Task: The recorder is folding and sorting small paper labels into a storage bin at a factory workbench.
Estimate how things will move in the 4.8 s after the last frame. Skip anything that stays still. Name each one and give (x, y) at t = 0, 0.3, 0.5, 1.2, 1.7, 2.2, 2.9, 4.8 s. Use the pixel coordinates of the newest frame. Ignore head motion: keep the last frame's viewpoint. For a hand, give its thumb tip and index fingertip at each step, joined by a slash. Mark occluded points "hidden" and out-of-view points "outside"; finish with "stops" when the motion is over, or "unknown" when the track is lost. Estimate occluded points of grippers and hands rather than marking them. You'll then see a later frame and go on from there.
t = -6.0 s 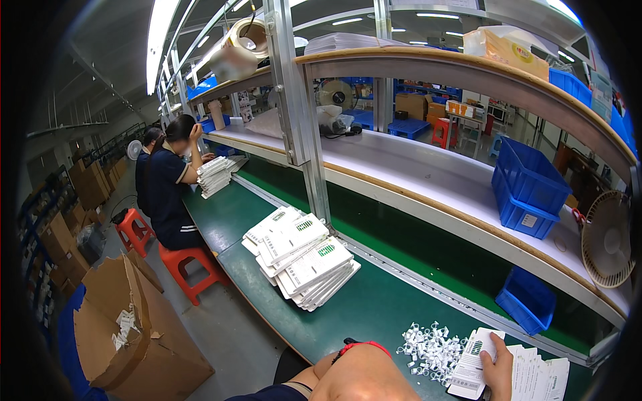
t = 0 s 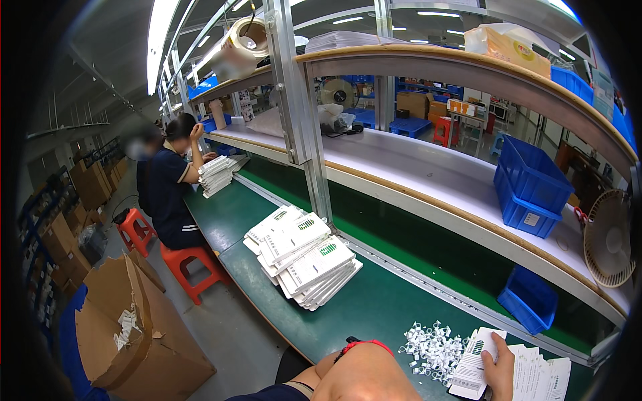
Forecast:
white printed packaging card with green logo: (475, 363) (476, 365) (473, 363) (483, 354) (495, 350) (465, 360) (447, 372) (443, 373)
left hand: outside outside outside (469, 353)/(475, 351) (445, 340)/(449, 338) (450, 341)/(451, 335) (447, 360)/(457, 356) (451, 360)/(454, 355)
right hand: (485, 358)/(494, 337) (485, 359)/(495, 340) (481, 356)/(491, 337) (490, 347)/(503, 327) (507, 345)/(511, 332) (477, 354)/(477, 343) (455, 358)/(453, 351) (454, 359)/(452, 360)

